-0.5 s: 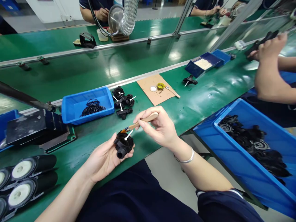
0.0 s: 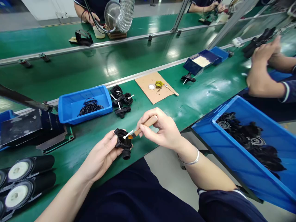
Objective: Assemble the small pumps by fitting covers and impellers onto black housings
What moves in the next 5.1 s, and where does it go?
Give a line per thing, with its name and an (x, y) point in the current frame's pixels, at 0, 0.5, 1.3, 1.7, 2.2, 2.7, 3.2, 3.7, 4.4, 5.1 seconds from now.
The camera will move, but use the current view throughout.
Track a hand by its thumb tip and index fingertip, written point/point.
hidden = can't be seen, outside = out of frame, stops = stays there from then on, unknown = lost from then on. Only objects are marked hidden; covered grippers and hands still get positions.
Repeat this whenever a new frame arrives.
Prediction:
black pump cover with white shaft: (123, 142) (123, 141) (122, 140) (120, 139) (118, 141) (118, 142) (117, 141) (116, 141) (118, 140) (125, 123)
wooden-handled brush with orange bristles: (141, 128) (142, 128) (143, 125) (144, 130) (145, 132) (140, 138) (146, 135) (142, 138) (146, 131) (182, 86)
left hand: (118, 134)/(126, 131) (119, 137)/(122, 130) (123, 144)/(120, 128) (122, 149)/(119, 131) (122, 153)/(116, 134) (119, 148)/(114, 147) (117, 145)/(113, 151) (113, 147)/(112, 154) (117, 146)/(114, 153) (130, 127)/(122, 118)
right hand: (140, 127)/(144, 123) (139, 128)/(145, 124) (142, 127)/(148, 121) (143, 130)/(148, 124) (144, 134)/(150, 128) (144, 127)/(150, 127) (145, 137)/(154, 137) (144, 131)/(150, 130) (147, 131)/(153, 129) (198, 85)/(193, 85)

